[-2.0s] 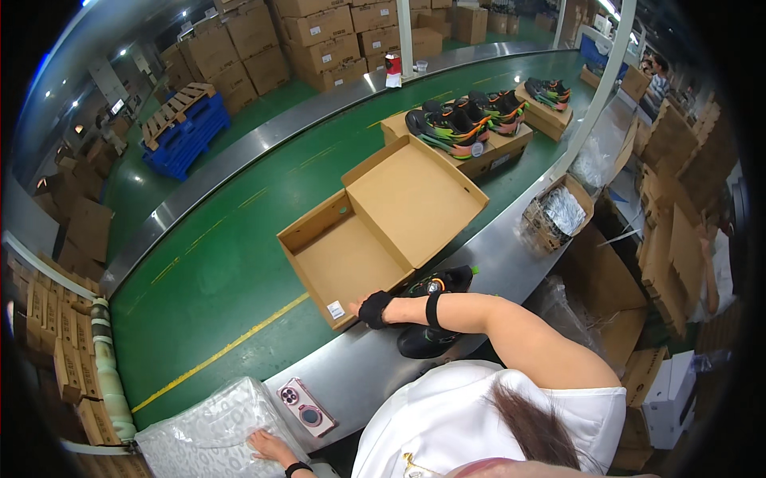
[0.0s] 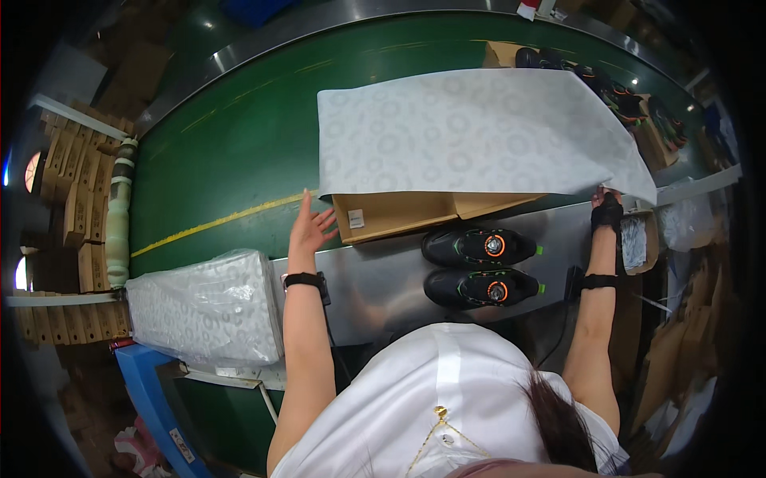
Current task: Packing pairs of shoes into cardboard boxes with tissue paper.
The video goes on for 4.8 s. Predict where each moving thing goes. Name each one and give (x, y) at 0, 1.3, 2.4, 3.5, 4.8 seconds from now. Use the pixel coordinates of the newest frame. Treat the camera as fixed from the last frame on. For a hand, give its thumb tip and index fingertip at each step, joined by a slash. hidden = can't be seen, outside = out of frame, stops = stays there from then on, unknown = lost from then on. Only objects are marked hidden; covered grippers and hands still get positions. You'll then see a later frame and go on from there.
brown cardboard shoe box: (413, 212) (413, 212) (413, 212) (391, 154) hidden
black sneaker with orange and green trim: (481, 288) (481, 288) (399, 222) (348, 145) hidden
black sneaker with orange and green trim: (533, 60) (533, 60) (533, 60) (533, 60) (522, 82)
black sneaker with orange and green trim: (557, 61) (557, 61) (557, 61) (557, 61) (534, 68)
white patterned tissue sheet: (479, 134) (429, 127) (366, 150) (366, 150) hidden
left hand: (305, 197)/(315, 215) (380, 210)/(381, 191) (404, 257)/(385, 223) (284, 182)/(308, 182) (240, 308)/(247, 300)
right hand: (603, 187)/(609, 182) (379, 206)/(375, 178) (399, 244)/(376, 221) (445, 208)/(453, 187) (523, 120)/(529, 97)

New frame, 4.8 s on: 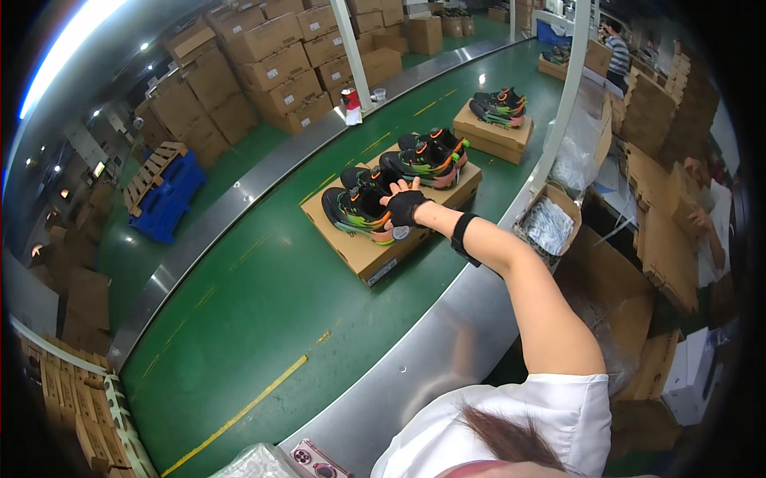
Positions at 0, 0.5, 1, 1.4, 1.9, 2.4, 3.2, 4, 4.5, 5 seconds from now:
brown cardboard shoe box: (363, 239) (363, 239) (363, 239) (365, 250) (366, 257) (360, 267) (360, 267) (351, 274) (355, 273) (299, 339)
black sneaker with orange and green trim: (357, 215) (361, 237) (392, 364) (415, 353) (405, 360) stops
black sneaker with orange and green trim: (369, 184) (376, 203) (425, 391) (434, 383) stops
white patterned tissue sheet: hidden hidden hidden hidden hidden hidden hidden hidden outside (315, 309)
small white desiccant packet: hidden hidden hidden hidden hidden hidden (350, 290) (313, 306) (313, 306) hidden
left hand: outside (301, 470)/(306, 465) (364, 345)/(356, 346) (396, 344)/(387, 348) (361, 359)/(359, 365) (325, 392)/(319, 390) outside outside outside/(247, 477) (336, 333)/(315, 328)
right hand: (390, 230)/(384, 206) (401, 254)/(398, 238) (445, 360)/(437, 353) (383, 299)/(367, 283) (434, 263)/(438, 239) (526, 240)/(527, 235) (359, 306)/(360, 298) (368, 376)/(358, 365) (369, 387)/(350, 377) (359, 275)/(356, 256)

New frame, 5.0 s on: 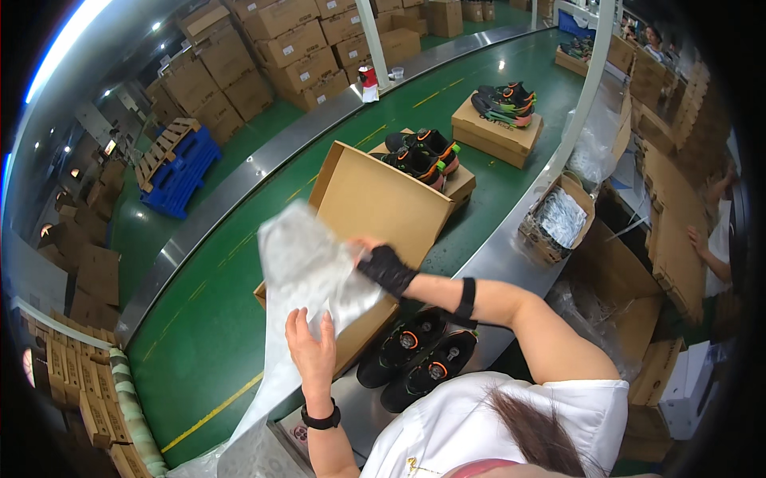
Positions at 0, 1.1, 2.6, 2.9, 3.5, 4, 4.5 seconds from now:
black sneaker with orange and green trim: (401, 345) (401, 345) (268, 308) (293, 339) (297, 361) (301, 382) hidden
black sneaker with orange and green trim: (429, 370) (429, 370) (429, 370) (429, 370) (429, 370) (391, 356) (265, 359)
white patterned tissue sheet: (305, 293) (357, 215) (312, 278) (268, 305) (283, 308) (255, 335) (255, 335)
left hand: (323, 318)/(305, 312) (264, 344)/(276, 349) (269, 393)/(270, 395) (270, 380)/(261, 377) (323, 350)/(315, 348) (376, 392)/(344, 365) (282, 384)/(258, 375)
right hand: (352, 261)/(351, 241) (451, 142)/(454, 134) (303, 311)/(296, 288) (299, 329)/(307, 312) (369, 286)/(376, 257) (392, 363)/(372, 325) (274, 388)/(242, 378)

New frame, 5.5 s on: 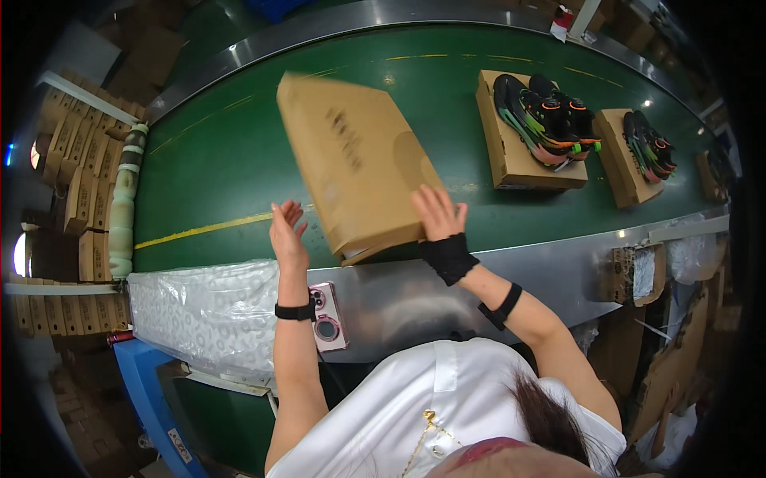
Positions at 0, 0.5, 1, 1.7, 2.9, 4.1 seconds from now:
brown cardboard shoe box: (359, 167) (383, 182) (365, 187) (235, 436) hidden hidden
brown cardboard shoe box: (527, 149) (527, 149) (527, 149) (527, 149) (511, 155) (512, 170)
black sneaker with orange and green trim: (533, 122) (533, 122) (533, 122) (531, 127) (500, 278) (500, 278)
black sneaker with orange and green trim: (566, 114) (566, 114) (566, 114) (585, 130) (502, 315) (502, 315)
left hand: (282, 205)/(302, 203) (341, 225)/(342, 229) (297, 238)/(318, 222) (231, 423)/(245, 404) (502, 216)/(472, 187) (259, 298)/(261, 291)
right hand: (427, 230)/(423, 196) (429, 236)/(415, 218) (473, 203)/(467, 184) (548, 151)/(555, 132) (517, 222)/(532, 185) (647, 257)/(647, 254)

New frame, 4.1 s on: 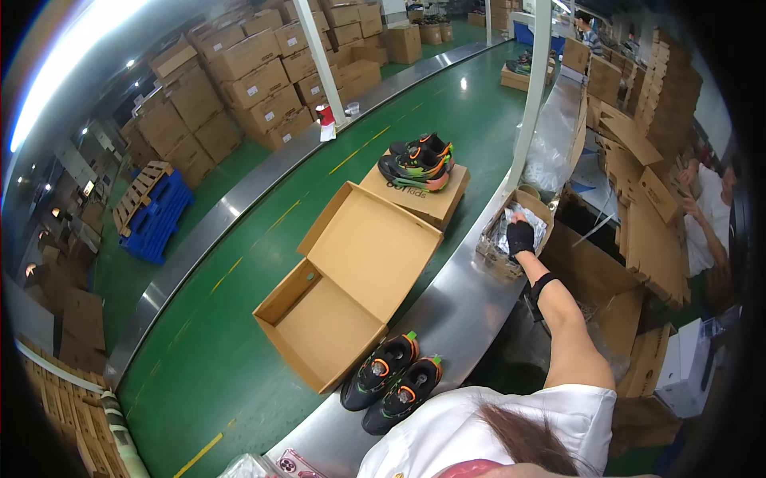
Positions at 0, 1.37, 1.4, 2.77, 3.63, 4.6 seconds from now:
brown cardboard shoe box: (345, 289) (338, 297) (337, 296) (269, 321) stops
black sneaker with orange and green trim: (379, 370) (379, 370) (379, 370) (379, 370) (379, 370) (301, 342)
white patterned tissue sheet: hidden hidden hidden (312, 304) (334, 282) (282, 298)
small white desiccant packet: (515, 216) (284, 341) (284, 341) hidden hidden hidden
left hand: outside outside outside (325, 363)/(305, 361) (285, 388)/(285, 387) (247, 369)/(249, 362)
right hand: (507, 221)/(506, 217) (349, 366)/(349, 361) (348, 366)/(348, 361) (391, 210)/(404, 192) (435, 331)/(434, 319) (320, 345)/(323, 339)

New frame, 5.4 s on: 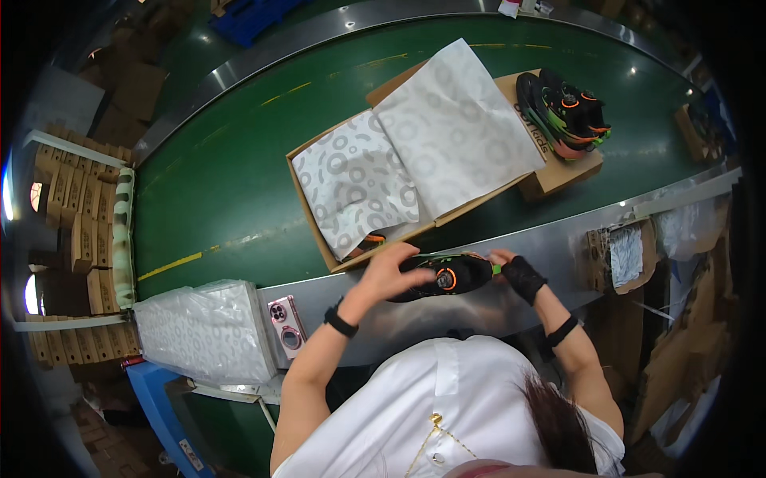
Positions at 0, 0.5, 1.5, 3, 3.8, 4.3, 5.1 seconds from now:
brown cardboard shoe box: (401, 173) (401, 173) (340, 180) (196, 413) hidden hidden hidden
brown cardboard shoe box: (553, 155) (553, 155) (553, 155) (553, 155) (511, 137) (473, 152) (457, 164)
black sneaker with orange and green trim: (440, 276) (362, 193) hidden hidden hidden hidden hidden
pair of black sneakers with orange and green trim: (563, 112) (563, 112) (563, 112) (531, 133) (432, 297) stops
left hand: (430, 276)/(416, 251) (377, 222)/(368, 208) (317, 219)/(324, 225) (215, 442)/(212, 420) (468, 268)/(454, 257) (453, 232)/(434, 229) (266, 285)/(263, 277)
right hand: (493, 255)/(490, 252) (446, 223)/(438, 221) (418, 215)/(394, 201) (553, 167)/(558, 149) (482, 213)/(480, 194) (526, 201)/(551, 168) (625, 246)/(626, 245)

